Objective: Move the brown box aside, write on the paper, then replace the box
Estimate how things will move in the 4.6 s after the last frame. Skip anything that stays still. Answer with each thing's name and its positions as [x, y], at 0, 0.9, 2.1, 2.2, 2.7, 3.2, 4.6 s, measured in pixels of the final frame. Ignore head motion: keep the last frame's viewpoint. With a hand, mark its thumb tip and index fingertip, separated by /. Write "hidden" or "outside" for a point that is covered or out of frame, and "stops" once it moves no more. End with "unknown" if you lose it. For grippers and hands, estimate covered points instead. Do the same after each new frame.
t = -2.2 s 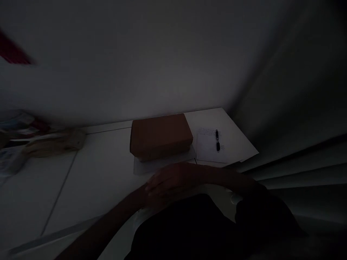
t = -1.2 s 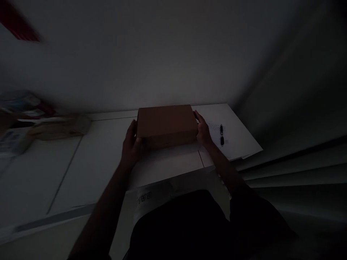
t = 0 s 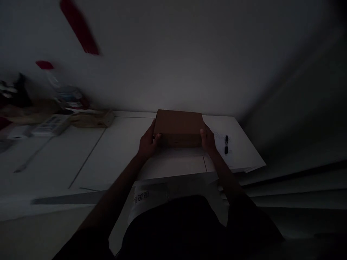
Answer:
brown cardboard box: [178, 128] [127, 126] [98, 148] [98, 147] [100, 149] [99, 149] [161, 142]
left hand: [160, 134]/[155, 120] [87, 146]/[88, 125] [54, 168]/[45, 153] [55, 168]/[45, 153] [61, 169]/[49, 154] [70, 166]/[33, 156] [224, 162]/[231, 159]
right hand: [201, 130]/[200, 122] [156, 123]/[155, 111] [124, 138]/[125, 127] [124, 138]/[126, 127] [127, 139]/[130, 127] [129, 140]/[136, 127] [230, 142]/[225, 137]

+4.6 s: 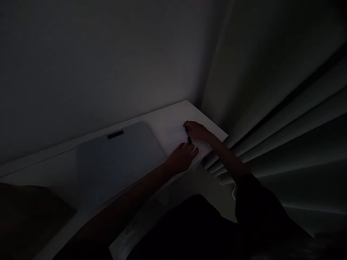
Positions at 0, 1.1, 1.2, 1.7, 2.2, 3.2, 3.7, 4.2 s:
black pen: [188, 135] [202, 121] [204, 121] [200, 121] [200, 121] [193, 129] [191, 136] [189, 134]
right hand: [190, 131]/[184, 127] [193, 118]/[192, 120] [193, 119]/[193, 122] [190, 124]/[193, 128] [190, 124]/[193, 128] [188, 125]/[187, 124] stops

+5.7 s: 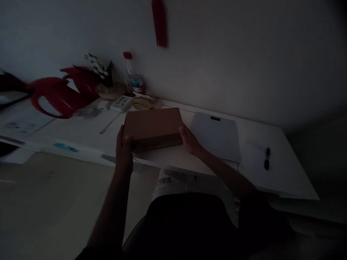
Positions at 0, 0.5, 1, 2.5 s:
brown cardboard box: [154, 129] [153, 128] [179, 113] [227, 128]
right hand: [180, 126]/[175, 121] [180, 125]/[176, 119] [211, 118]/[204, 109] [255, 136]/[245, 128]

